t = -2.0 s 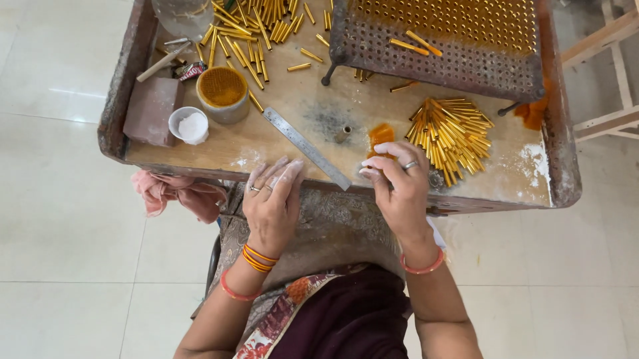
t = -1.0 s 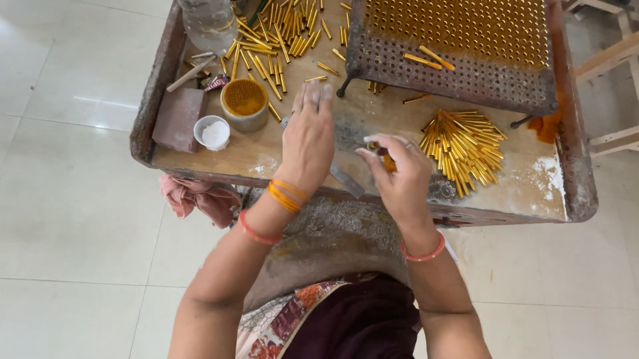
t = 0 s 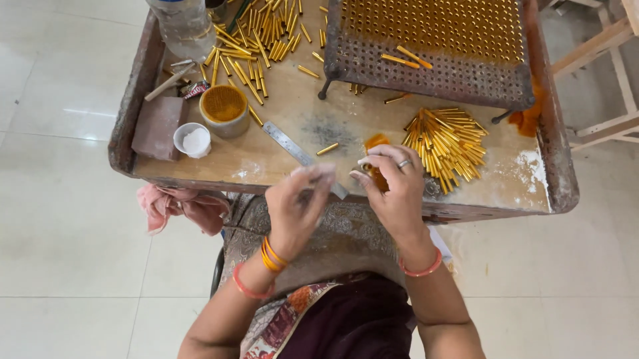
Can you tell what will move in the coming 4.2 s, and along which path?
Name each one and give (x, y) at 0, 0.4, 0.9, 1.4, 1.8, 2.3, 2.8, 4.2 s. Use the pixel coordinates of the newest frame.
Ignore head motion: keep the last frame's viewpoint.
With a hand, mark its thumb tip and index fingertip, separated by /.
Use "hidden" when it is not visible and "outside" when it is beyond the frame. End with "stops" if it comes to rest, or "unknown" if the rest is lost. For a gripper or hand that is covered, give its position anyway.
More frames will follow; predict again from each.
gold ferrule tube: hidden hidden hidden (385, 225) (395, 228) (358, 231) (355, 236) (351, 203)
left hand: (327, 178)/(329, 167) (340, 223)/(362, 229) (353, 215)/(378, 224) (363, 232)/(362, 212) (376, 232)/(373, 227) (355, 233)/(356, 230) (347, 230)/(348, 225) (327, 209)/(315, 182)
right hand: (355, 172)/(366, 158) (348, 179)/(361, 164) (370, 169)/(378, 160) (403, 223)/(400, 216) (411, 229)/(412, 220) (364, 243)/(370, 233) (355, 245)/(354, 227) (355, 213)/(353, 198)

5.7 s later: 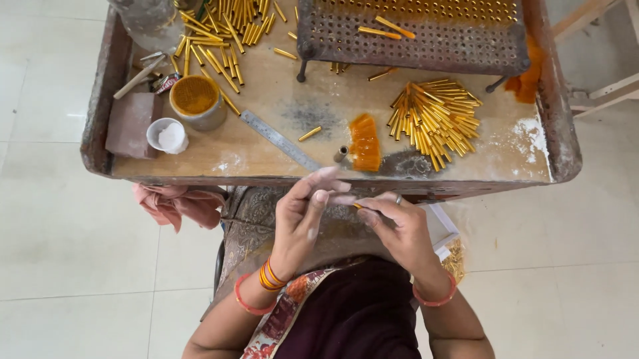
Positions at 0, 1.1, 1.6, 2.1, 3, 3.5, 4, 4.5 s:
gold ferrule tube: (310, 134) (369, 202) (367, 216) (307, 170) (346, 217) (344, 210) (340, 209) (345, 194)
tuft of orange bristles: hidden hidden hidden hidden (359, 217) (372, 208) (349, 209) hidden
left hand: (322, 187)/(332, 169) (364, 206)/(367, 169) (356, 225)/(367, 204) (320, 200)/(313, 175) (343, 208)/(352, 209) (331, 215)/(334, 206) (334, 212)/(332, 205) (333, 213)/(322, 192)
right hand: (364, 213)/(361, 199) (375, 150)/(376, 142) (373, 150)/(376, 143) (373, 170)/(373, 158) (354, 211)/(354, 207) (367, 208)/(367, 203) (343, 212)/(348, 194) (349, 192)/(352, 183)

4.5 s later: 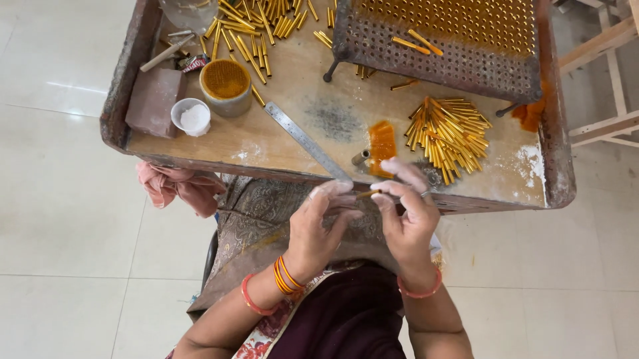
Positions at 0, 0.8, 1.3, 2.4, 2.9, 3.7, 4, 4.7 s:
gold ferrule tube: (368, 193) (393, 204) (367, 200) (352, 191) (358, 199) (374, 215) (375, 215) (358, 208)
left hand: (354, 211)/(347, 188) (378, 215)/(370, 208) (363, 210)/(365, 198) (349, 198)/(350, 179) (359, 207)/(353, 177) (350, 209)/(360, 203) (349, 210)/(359, 203) (352, 210)/(350, 203)
right hand: (373, 192)/(379, 184) (405, 200)/(403, 195) (384, 193)/(388, 183) (395, 183)/(399, 178) (368, 235)/(383, 203) (384, 230)/(393, 223) (385, 229)/(394, 222) (376, 227)/(391, 205)

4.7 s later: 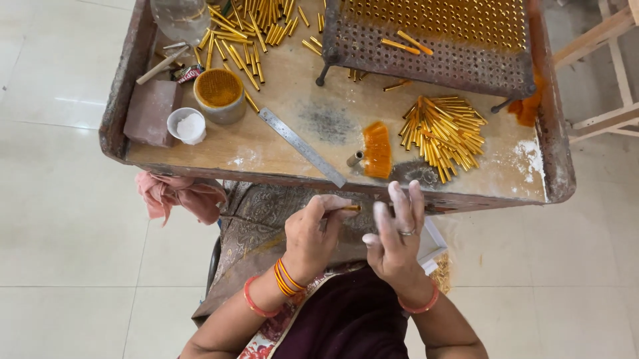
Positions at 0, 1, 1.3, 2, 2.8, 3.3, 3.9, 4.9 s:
gold ferrule tube: (349, 207) (372, 177) (371, 157) hidden hidden hidden hidden (388, 215)
gold ferrule tube: (312, 48) (312, 48) (312, 48) hidden hidden (323, 139) (309, 130) (309, 130)
left hand: (343, 210)/(341, 203) (280, 174)/(280, 166) (280, 173)/(282, 166) (301, 46)/(300, 40) (293, 77)/(294, 69) (322, 146)/(322, 135) (354, 210)/(381, 223) (364, 226)/(354, 207)
right hand: (368, 226)/(380, 203) (379, 175)/(382, 168) (376, 159)/(383, 150) (354, 162)/(363, 151) (352, 164)/(362, 152) (348, 167)/(358, 153) (376, 170)/(381, 162) (403, 214)/(406, 210)

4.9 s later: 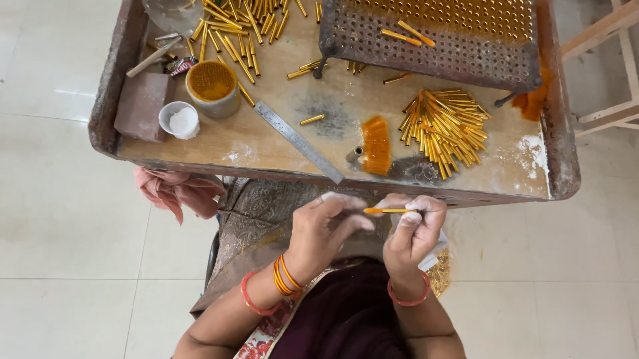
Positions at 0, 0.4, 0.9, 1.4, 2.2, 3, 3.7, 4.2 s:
gold ferrule tube: (393, 210) (352, 214) (356, 220) (352, 202) (353, 187) (357, 189) hidden hidden
gold ferrule tube: (313, 120) (313, 120) (313, 120) (313, 120) (313, 120) (313, 120) (344, 130) (384, 209)
left hand: (369, 222)/(359, 202) (352, 217)/(356, 212) (345, 211)/(345, 209) (301, 197)/(306, 173) (327, 191)/(314, 166) (331, 196)/(340, 173) (338, 135)/(341, 124) (379, 214)/(384, 177)
right hand: (409, 210)/(412, 206) (358, 229)/(365, 221) (357, 230)/(355, 212) (350, 210)/(352, 193) (353, 197)/(353, 182) (356, 195)/(356, 181) (396, 147)/(398, 136) (392, 147)/(394, 139)

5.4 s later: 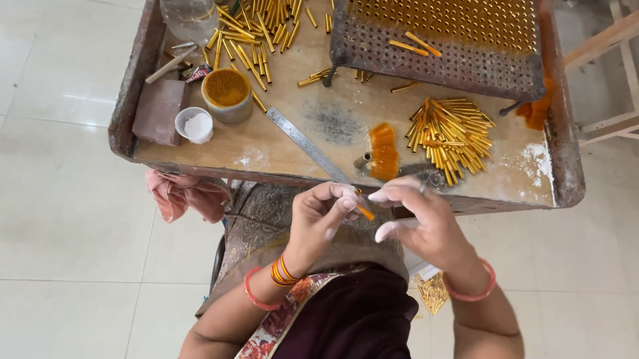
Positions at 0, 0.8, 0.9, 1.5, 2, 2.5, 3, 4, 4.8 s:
gold ferrule tube: (358, 193) (359, 211) (360, 210) (360, 206) (380, 205) (397, 205) (369, 204) (369, 226) (369, 212)
tuft of orange bristles: (366, 212) (388, 210) (385, 210) hidden hidden hidden (361, 192) (372, 211) hidden
left hand: (355, 201)/(357, 202) (346, 213)/(352, 206) (349, 213)/(351, 206) (352, 211)/(349, 202) (324, 206)/(330, 196) (385, 213)/(378, 203) (369, 207)/(376, 206) (370, 225)/(376, 210) (356, 212)/(358, 204)
right hand: (374, 232)/(378, 197) (384, 211)/(384, 205) (379, 211)/(381, 205) (360, 216)/(372, 194) (370, 174)/(374, 167) (402, 203)/(402, 198) (373, 222)/(383, 214) (381, 209)/(381, 205) (376, 215)/(381, 207)

